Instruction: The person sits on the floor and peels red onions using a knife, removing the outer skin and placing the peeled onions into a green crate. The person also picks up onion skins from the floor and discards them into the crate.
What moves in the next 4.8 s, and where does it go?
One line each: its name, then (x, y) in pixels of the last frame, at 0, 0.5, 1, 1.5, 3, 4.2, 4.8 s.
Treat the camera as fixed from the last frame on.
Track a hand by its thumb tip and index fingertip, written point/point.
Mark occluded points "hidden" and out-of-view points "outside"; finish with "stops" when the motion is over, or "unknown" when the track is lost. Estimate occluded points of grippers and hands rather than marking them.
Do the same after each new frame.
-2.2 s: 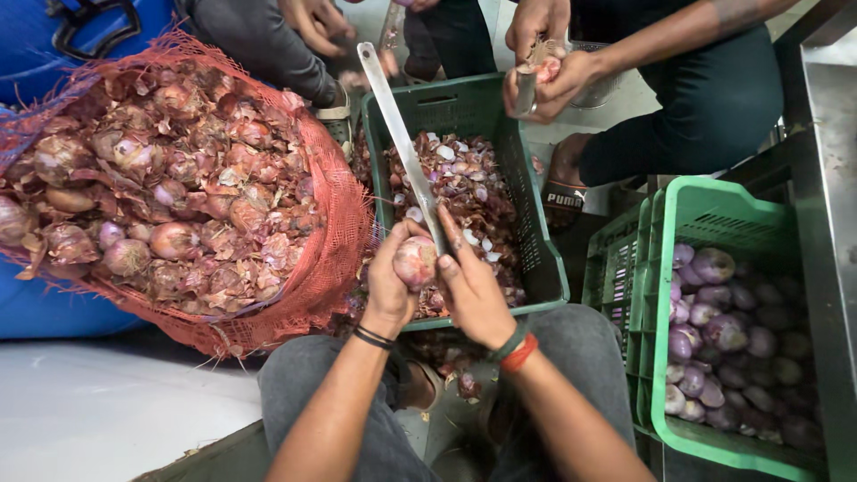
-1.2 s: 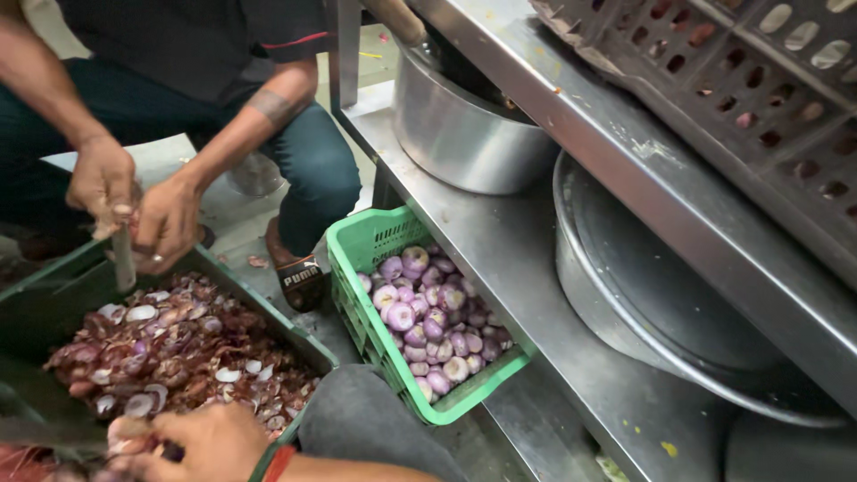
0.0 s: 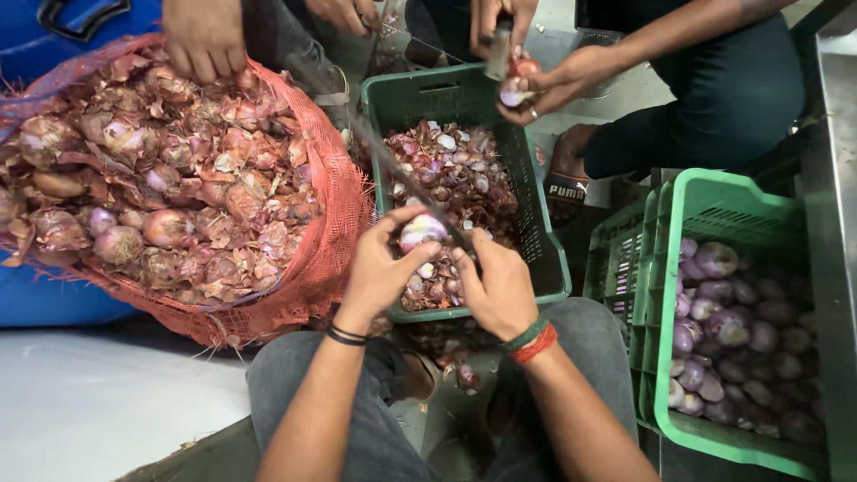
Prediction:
long steel knife: (415, 187) (379, 167) (416, 135) (401, 168) (394, 168) (448, 134) (400, 140)
round red onion: (423, 236) (441, 253) (432, 243) (440, 245) (424, 245) (424, 234) (435, 245)
left hand: (433, 250)/(427, 215) (448, 276)/(452, 239) (446, 257)/(441, 222) (452, 264)/(450, 226) (442, 249)/(436, 220) (421, 231)/(429, 213) (449, 254)/(435, 227)
right hand: (457, 252)/(464, 240) (469, 262)/(473, 242) (459, 259)/(462, 235) (465, 253)/(472, 241) (452, 255)/(457, 237) (476, 241)/(486, 230) (448, 262)/(453, 237)

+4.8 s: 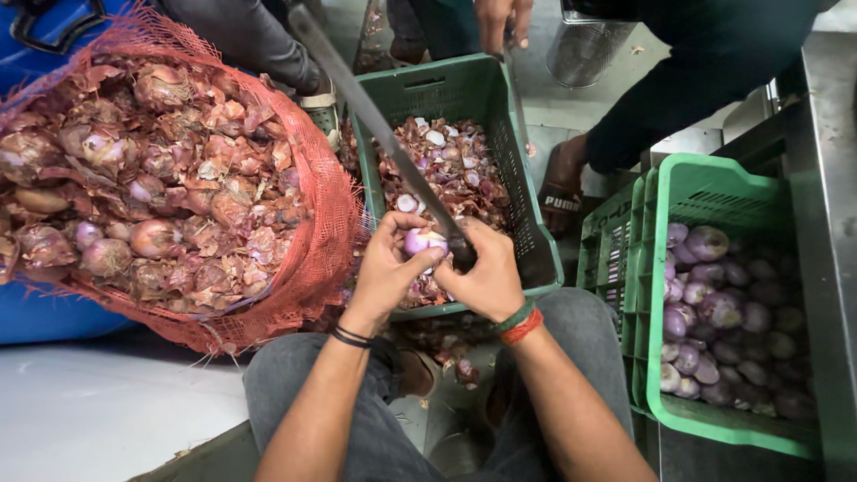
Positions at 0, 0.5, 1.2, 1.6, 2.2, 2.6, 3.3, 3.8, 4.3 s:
long steel knife: (384, 138) (494, 123) (428, 206) (398, 202) (395, 210) (395, 215) (371, 150) (356, 155) (373, 152)
round red onion: (424, 242) (418, 237) (711, 333) hidden hidden hidden hidden hidden hidden
red onion with brown skin: hidden hidden hidden hidden hidden hidden (385, 234) (402, 247) (418, 222)
left hand: (439, 251)/(424, 224) (401, 229)/(425, 217) (643, 306)/(634, 233) (139, 262)/(122, 263) (31, 173)/outside outside (358, 213)/(384, 207) (369, 221)/(399, 213) (381, 198)/(401, 203)
right hand: (438, 259)/(441, 234) (478, 228)/(478, 219) (454, 260)/(464, 238) (439, 281)/(442, 231) (433, 281)/(440, 239) (436, 281)/(437, 242) (425, 260)/(422, 207) (411, 269)/(417, 213) (432, 254)/(432, 200)

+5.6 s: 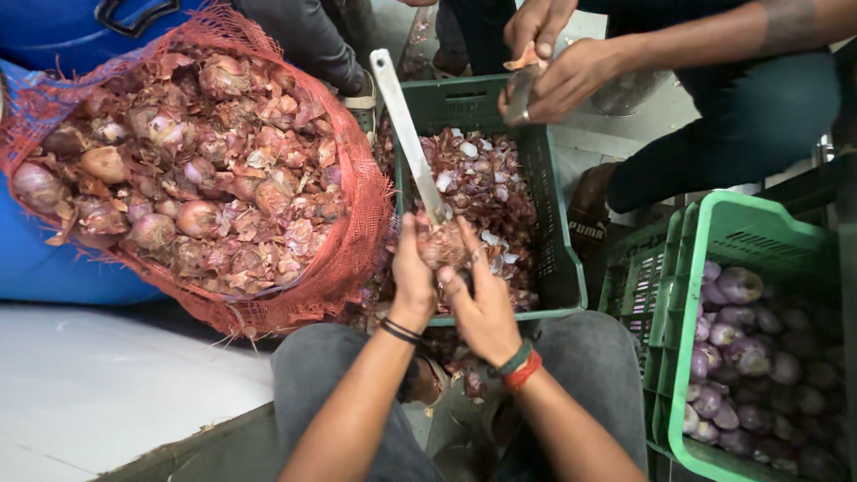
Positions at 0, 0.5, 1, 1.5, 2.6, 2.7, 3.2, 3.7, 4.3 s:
long steel knife: (414, 158) (430, 196) (427, 150) (440, 159) (502, 135) (484, 143) (446, 150) (441, 231) (482, 200)
red onion with brown skin: (441, 244) (402, 214) (447, 229) (459, 247) (453, 237) (455, 238) (460, 267) (631, 283) hidden
left hand: (414, 223)/(443, 227) (398, 213)/(393, 198) (444, 239)/(452, 209) (464, 261)/(458, 224) (448, 243)/(445, 217) (455, 248)/(453, 221) (462, 261)/(458, 231) (614, 272)/(609, 254) (380, 200)/(319, 147)
right hand: (449, 268)/(465, 219) (484, 274)/(492, 222) (481, 258)/(481, 249) (477, 269)/(488, 242) (518, 240)/(536, 222) (493, 253)/(512, 226) (498, 252)/(502, 239) (465, 277)/(475, 248) (500, 265)/(508, 249)

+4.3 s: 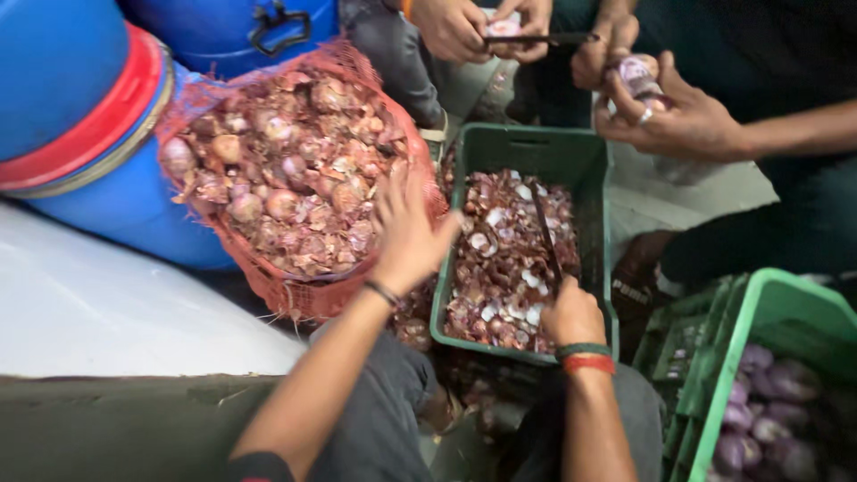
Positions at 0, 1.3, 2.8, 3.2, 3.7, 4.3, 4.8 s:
long steel knife: (546, 238) (499, 214) (463, 186) (540, 181) (528, 184) (493, 172) (578, 178)
red onion with ragged skin: hidden (415, 227) (470, 254) (482, 259) (505, 280) (510, 272) (551, 265)
left hand: (458, 217)/(418, 164) (384, 198)/(414, 205) (472, 231)/(471, 236) (469, 229)/(494, 240) (485, 248)/(508, 258) (478, 235)/(493, 242) (531, 274)/(539, 246)
right hand: (552, 302)/(563, 290) (521, 285)/(524, 262) (514, 283)/(527, 277) (528, 281)/(554, 268) (493, 288)/(520, 267) (509, 283)/(506, 274) (546, 272)/(530, 269)

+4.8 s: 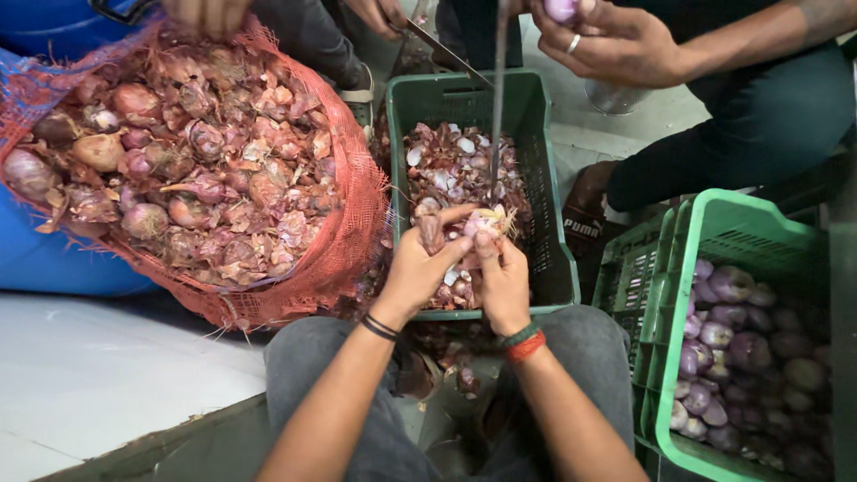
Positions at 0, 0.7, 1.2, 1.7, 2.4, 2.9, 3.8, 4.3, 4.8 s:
long steel knife: (498, 127) (447, 149) (457, 140) (451, 134) (475, 132) (432, 209) (456, 151) (497, 168) (478, 179)
red onion with ragged skin: (486, 226) (422, 209) (433, 216) (458, 234) (468, 244) (690, 265) hidden hidden hidden
small narrow red onion: (430, 229) (393, 209) (395, 216) hidden hidden hidden (447, 231) (459, 247) (457, 250)
left hand: (466, 242)/(471, 209) (410, 206)/(419, 198) (424, 215)/(429, 206) (450, 227)/(453, 218) (463, 241)/(468, 230) (677, 276)/(668, 241) (452, 252)/(442, 224) (438, 236)/(446, 232) (463, 268)/(462, 231)
right hand: (482, 235)/(466, 234) (486, 236)/(505, 236) (467, 250)/(494, 217) (483, 250)/(490, 232) (491, 248)/(488, 233) (472, 269)/(477, 250) (478, 239)/(479, 225) (469, 250)/(475, 231) (478, 246)/(476, 242)

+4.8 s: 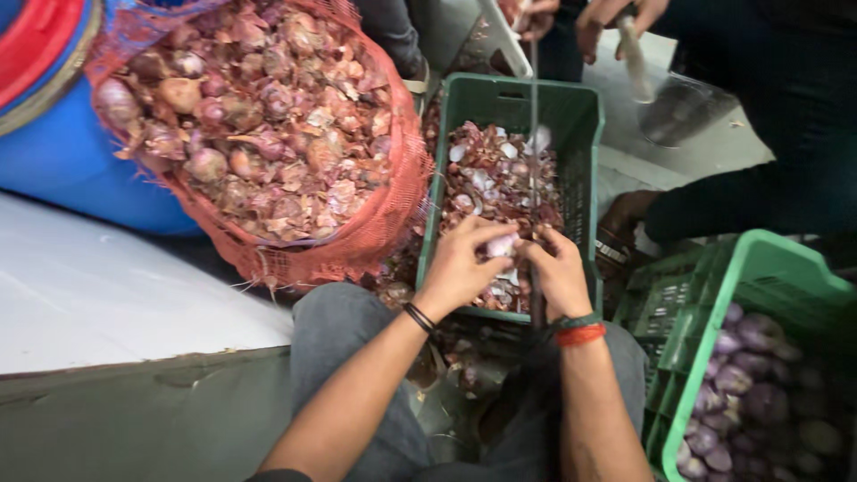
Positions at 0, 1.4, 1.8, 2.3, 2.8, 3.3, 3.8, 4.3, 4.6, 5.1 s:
long steel knife: (534, 181) (458, 209) (495, 187) (497, 166) (489, 180) (491, 174) (482, 153) (477, 164) (462, 174) (498, 155)
small narrow red onion: (501, 246) (646, 267) hidden hidden hidden hidden hidden hidden hidden hidden
smooth pinkish red onion: hidden hidden hidden hidden hidden (424, 188) (462, 238) (472, 248) (455, 231) (457, 212)
left hand: (504, 264)/(510, 228) (635, 304)/(642, 240) (443, 271)/(448, 252) (375, 320)/(360, 296) (382, 315)/(371, 311) (396, 157)/(436, 185) (447, 210)/(464, 218) (452, 217)/(473, 225) (448, 214)/(470, 219) (436, 185)/(459, 199)
right hand: (521, 246)/(519, 242) (493, 268)/(503, 258) (513, 252)/(525, 242) (515, 251)/(526, 239) (503, 260)/(515, 236) (505, 251)/(506, 217) (490, 248)/(504, 205) (485, 260)/(506, 219) (477, 265)/(505, 217) (512, 256)/(527, 203)

